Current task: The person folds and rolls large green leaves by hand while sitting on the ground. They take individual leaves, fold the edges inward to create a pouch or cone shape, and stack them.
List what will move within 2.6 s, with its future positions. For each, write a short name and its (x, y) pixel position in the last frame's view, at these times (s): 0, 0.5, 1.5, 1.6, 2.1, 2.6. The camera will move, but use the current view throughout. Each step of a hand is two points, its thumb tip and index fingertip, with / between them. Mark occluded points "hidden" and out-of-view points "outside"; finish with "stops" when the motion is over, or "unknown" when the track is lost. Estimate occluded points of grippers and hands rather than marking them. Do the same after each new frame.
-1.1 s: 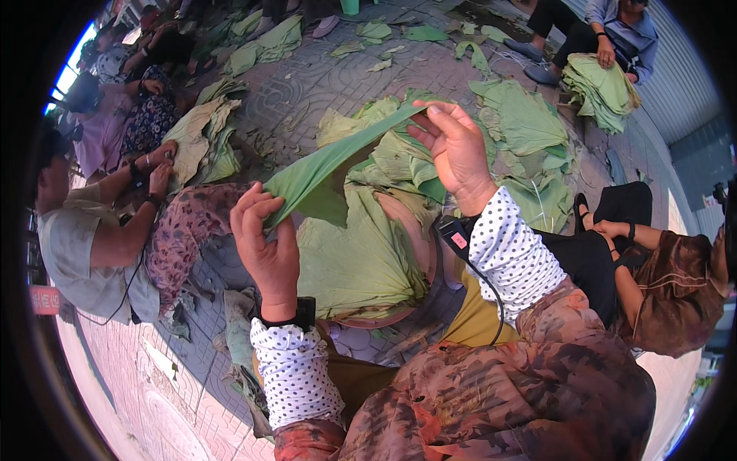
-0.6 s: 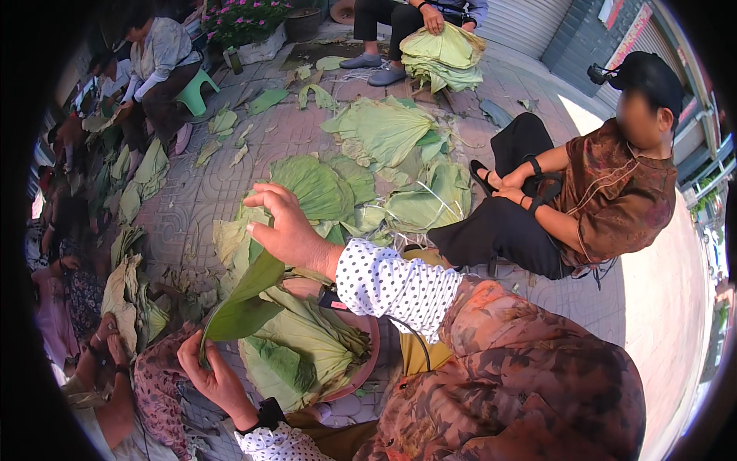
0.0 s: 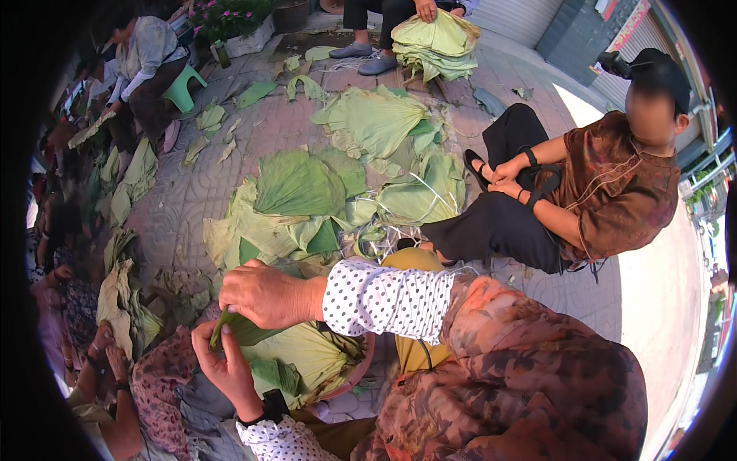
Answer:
large green folded lotus leaf: (251, 327) (268, 335) (269, 350) (266, 353) (241, 360) (235, 362)
left hand: (223, 330)/(221, 328) (219, 326)/(217, 323) (220, 334)/(223, 326) (213, 341)/(217, 334) (196, 372)/(196, 365) (210, 373)/(215, 364)
right hand: (237, 315)/(230, 308) (232, 318)/(229, 309) (231, 323)/(224, 319) (231, 322)/(224, 320) (245, 277)/(239, 274) (239, 371)/(216, 348)

